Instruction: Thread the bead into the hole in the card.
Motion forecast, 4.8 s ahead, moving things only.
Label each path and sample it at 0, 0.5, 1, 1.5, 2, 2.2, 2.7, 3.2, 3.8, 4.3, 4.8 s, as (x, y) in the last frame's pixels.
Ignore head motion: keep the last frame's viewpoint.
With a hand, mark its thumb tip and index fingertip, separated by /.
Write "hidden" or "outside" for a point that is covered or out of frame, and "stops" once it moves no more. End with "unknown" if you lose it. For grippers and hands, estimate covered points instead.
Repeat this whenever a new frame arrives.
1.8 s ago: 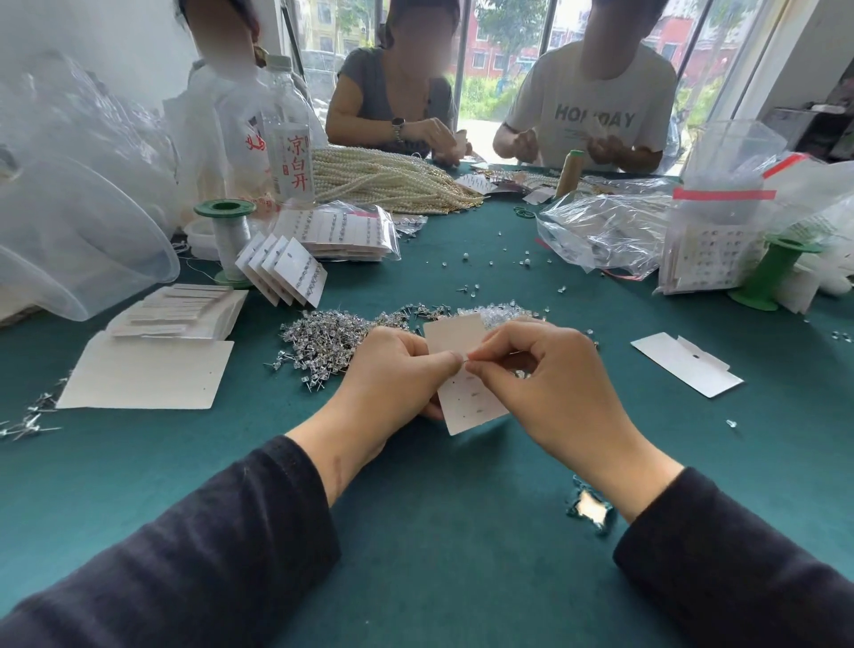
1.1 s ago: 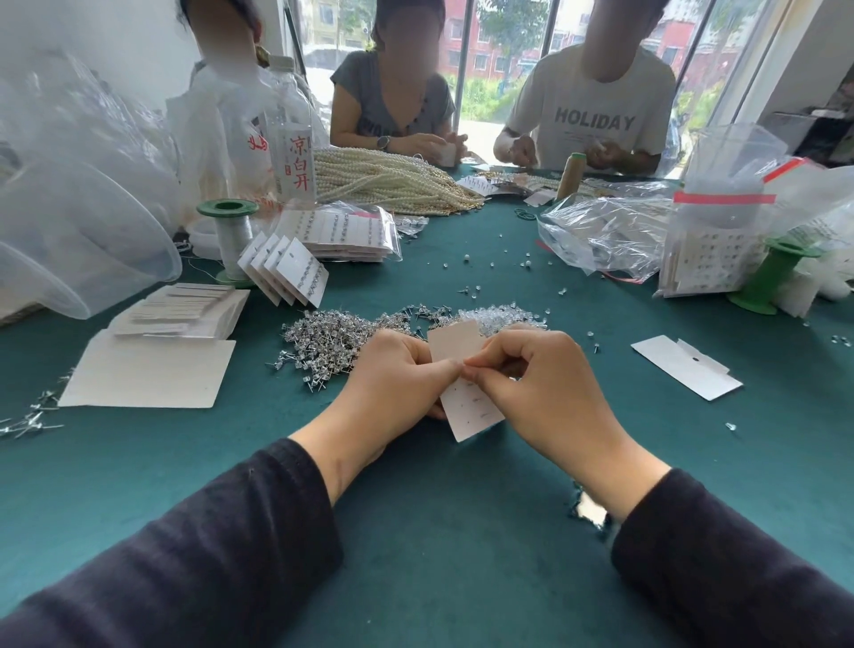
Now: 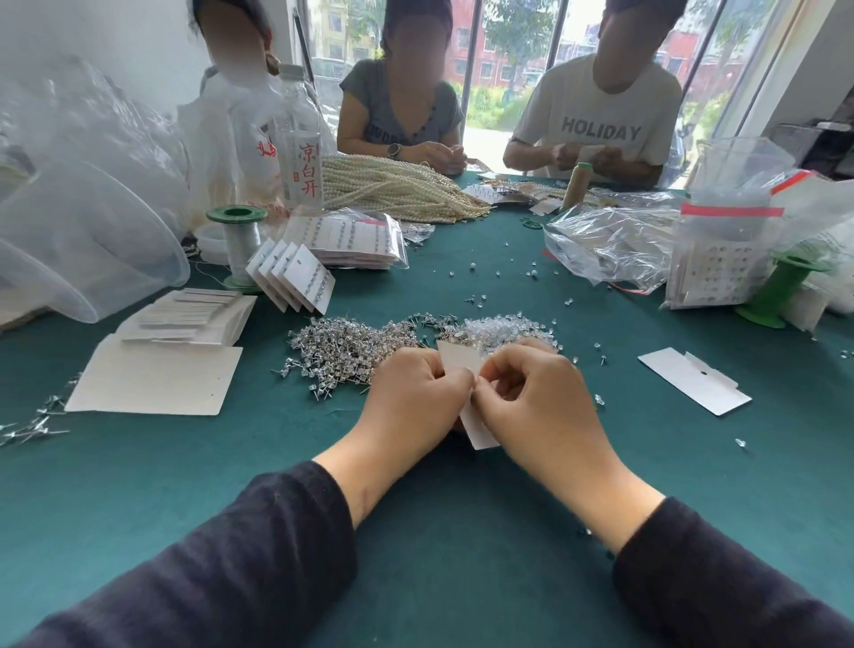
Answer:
white earring display card: (471, 394) (471, 393) (524, 341) (531, 340) (527, 349) (526, 350) (527, 354) stops
left hand: (470, 368)/(450, 400) (464, 358)/(452, 399) (427, 334)/(406, 321) (422, 343)/(416, 340) (414, 317)/(402, 334) (402, 307)/(398, 330) (399, 335)/(410, 341) (399, 334)/(412, 331) (400, 340)/(408, 342) (401, 336)/(408, 333) (408, 330)/(410, 334)
right hand: (473, 377)/(478, 389) (476, 373)/(473, 386) (528, 330)/(528, 333) (527, 333)/(522, 337) (527, 352)/(498, 331) (526, 352)/(494, 332) (527, 358)/(507, 345) stops

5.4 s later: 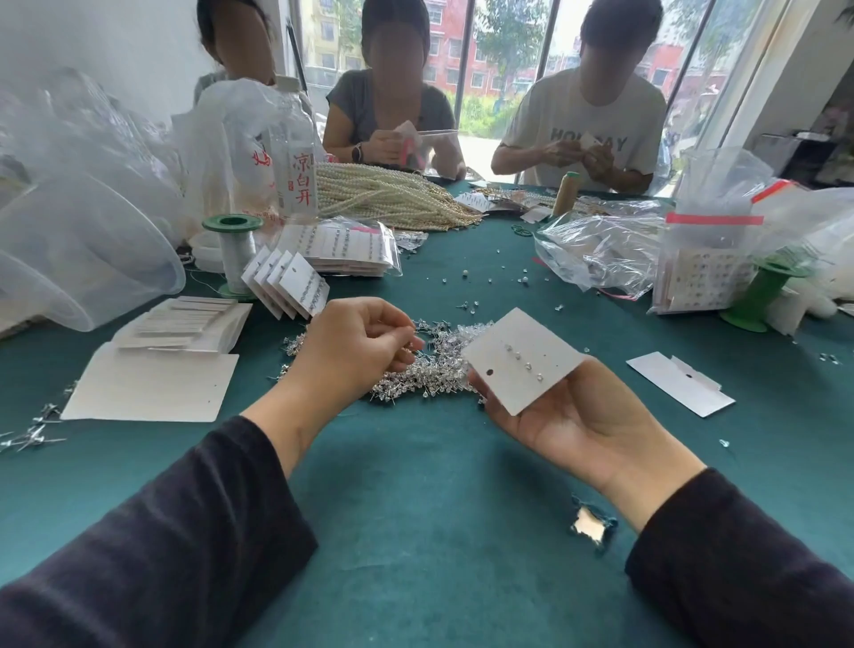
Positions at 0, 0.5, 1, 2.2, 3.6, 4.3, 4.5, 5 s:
white earring display card: (520, 361) (492, 385) (463, 392) (496, 383) (444, 307) (450, 362) stops
small pearl stud earring: (415, 330) (430, 322) (436, 343) (467, 353) hidden hidden hidden hidden
left hand: (411, 331)/(415, 334) (425, 316)/(423, 324) (436, 336)/(431, 346) (465, 332)/(459, 339) (440, 322)/(447, 340) (453, 386)/(460, 378) stops
right hand: (518, 354)/(497, 335) (481, 356)/(450, 334) (438, 401)/(419, 358) (502, 338)/(456, 339) (533, 330)/(521, 349) (517, 371)/(519, 374) (519, 372)/(517, 374) (523, 363)/(521, 369)

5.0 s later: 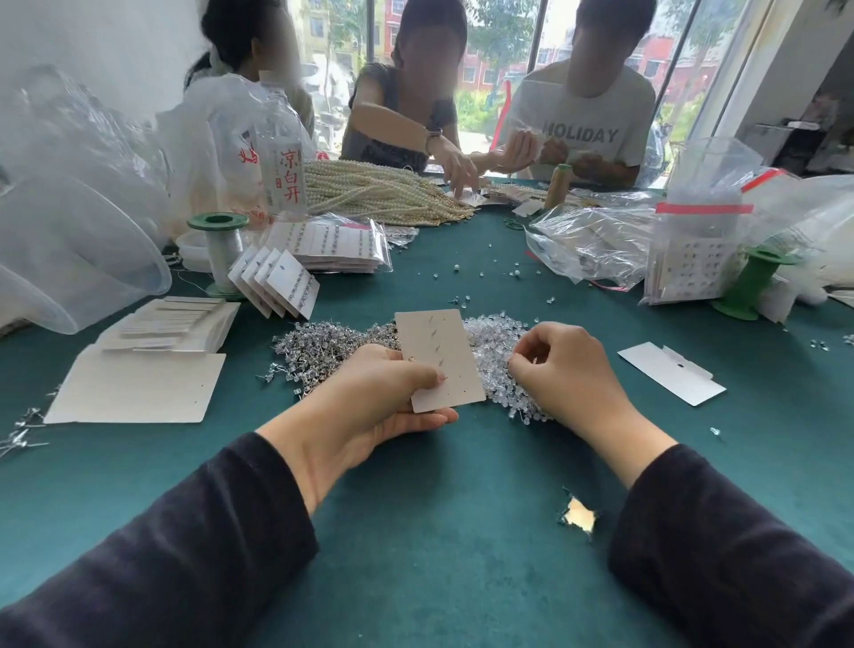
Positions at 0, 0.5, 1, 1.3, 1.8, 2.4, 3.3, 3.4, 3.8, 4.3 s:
white earring display card: (439, 359) (439, 359) (435, 360) (434, 361) (435, 365) (434, 366) (435, 369) (436, 368) (488, 312) (512, 325)
clear earring back: hidden (512, 340) (483, 347) (443, 374) hidden hidden hidden hidden hidden hidden
left hand: (444, 381)/(447, 376) (442, 380)/(446, 374) (439, 380)/(445, 375) (444, 383)/(454, 377) (451, 386)/(470, 375) (443, 383)/(462, 379) (439, 394)/(467, 386) (436, 395)/(467, 388) (444, 304)/(445, 351) (405, 356)/(403, 350)
right hand: (514, 356)/(512, 363) (515, 342)/(506, 344) (485, 344)/(481, 344) (449, 375)/(443, 376) (446, 386)/(443, 392) (451, 384)/(450, 390) (454, 388)/(448, 393) (454, 391)/(450, 397) (495, 336)/(488, 342) (520, 315)/(521, 307)

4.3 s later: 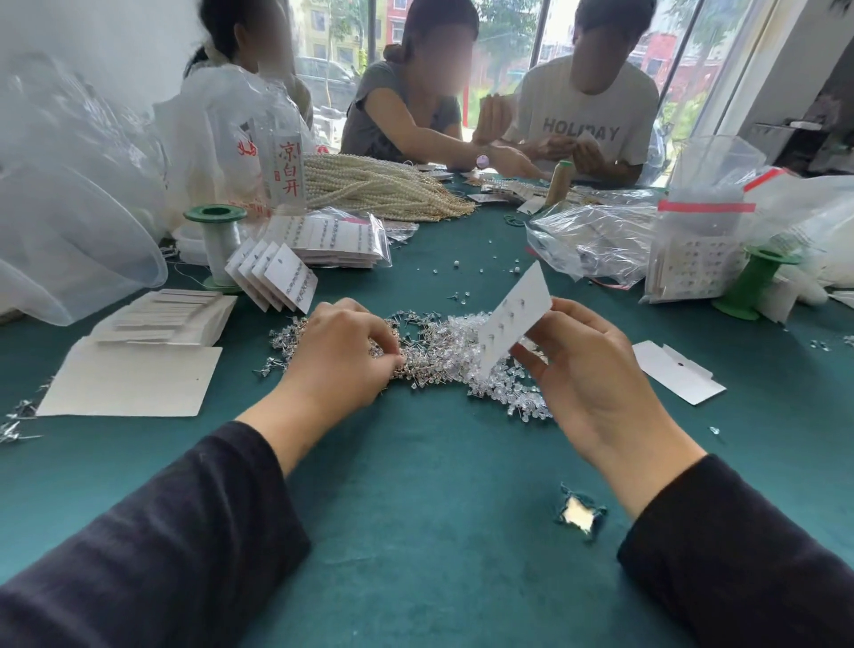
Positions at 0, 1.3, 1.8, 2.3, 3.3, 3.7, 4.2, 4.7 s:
white earring display card: (512, 321) (455, 378) (453, 381) (460, 379) (442, 372) (416, 396) (432, 409) (437, 414)
clear earring back: hidden hidden hidden hidden hidden (513, 405) (512, 362) (456, 361)
left hand: (404, 351)/(402, 346) (458, 323)/(469, 317) (444, 329)/(462, 331) (477, 341)/(480, 338) (455, 330)/(439, 349) (417, 350)/(422, 356) (439, 364)/(445, 372) (443, 371)/(453, 380)
right hand: (520, 312)/(521, 303) (462, 365)/(441, 344) (461, 368)/(433, 354) (474, 354)/(445, 350) (469, 341)/(461, 342) (514, 408)/(508, 407) (517, 353)/(514, 355) (461, 360)/(454, 358)

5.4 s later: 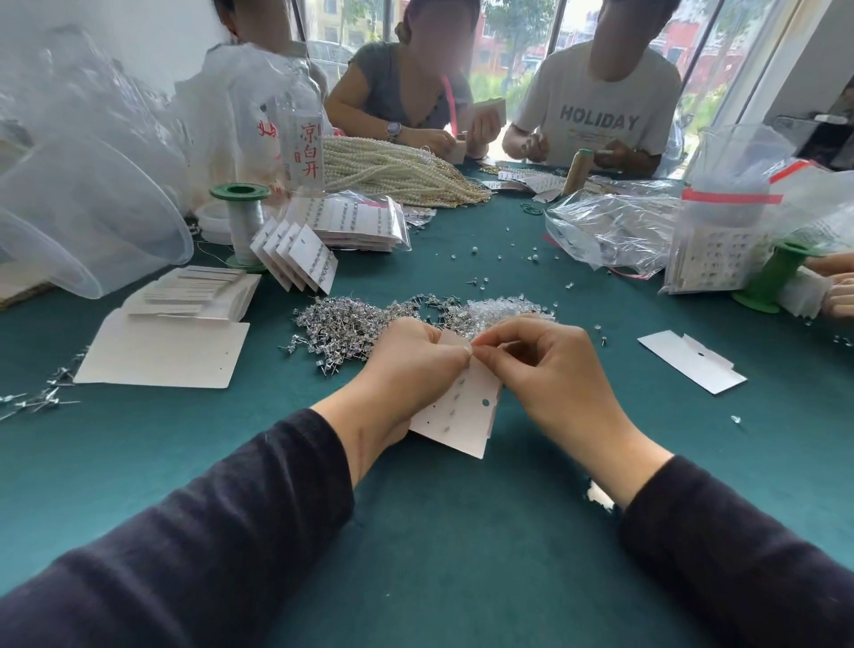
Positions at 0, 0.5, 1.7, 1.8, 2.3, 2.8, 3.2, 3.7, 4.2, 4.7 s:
white earring display card: (458, 397) (457, 400) (456, 406) (485, 389) (570, 322) (571, 321) (566, 323) (569, 321) (568, 322) (555, 324)
left hand: (462, 358)/(476, 360) (459, 363)/(472, 366) (460, 358)/(468, 368) (482, 320)/(480, 355) (436, 336)/(435, 335) (436, 307)/(421, 320) (435, 284)/(430, 304) (466, 315)/(468, 309) (342, 345)/(347, 317) (345, 309)/(358, 295)
right hand: (471, 347)/(469, 349) (468, 354)/(473, 359) (479, 360)/(475, 364) (491, 344)/(484, 346) (542, 313)/(515, 303) (548, 321)/(513, 311) (539, 327)/(507, 316) (541, 325)/(507, 315) (546, 327)/(507, 313) (531, 325)/(501, 319)

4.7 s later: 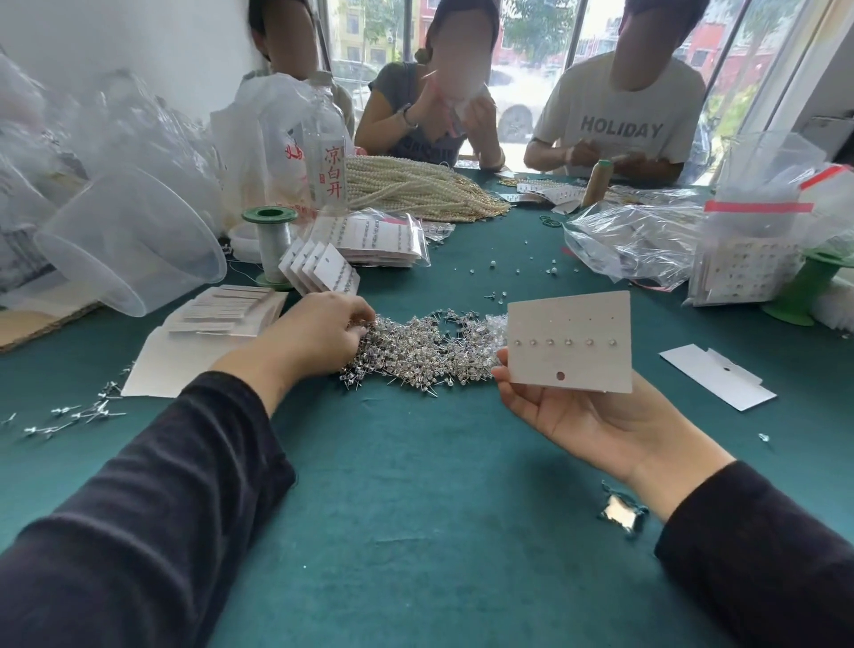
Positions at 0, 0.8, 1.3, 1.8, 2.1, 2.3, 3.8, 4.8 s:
white earring display card: (570, 342) (515, 349) (518, 357) (513, 360) (484, 390) (473, 397) (465, 415) (462, 415)
small pearl stud earring: hidden (375, 311) (454, 311) (467, 328) hidden hidden hidden hidden
left hand: (366, 325)/(379, 311) (375, 308)/(380, 307) (453, 311)/(452, 313) (467, 328)/(458, 335) (466, 330)/(466, 347) (446, 364)/(457, 353) (438, 383)/(444, 381) (445, 373)/(444, 369)
right hand: (547, 342)/(517, 337) (488, 346)/(457, 344) (493, 343)/(457, 337) (488, 342)/(458, 328) (481, 346)/(464, 346) (473, 347)/(456, 342) (542, 331)/(535, 325) (447, 363)/(449, 368)

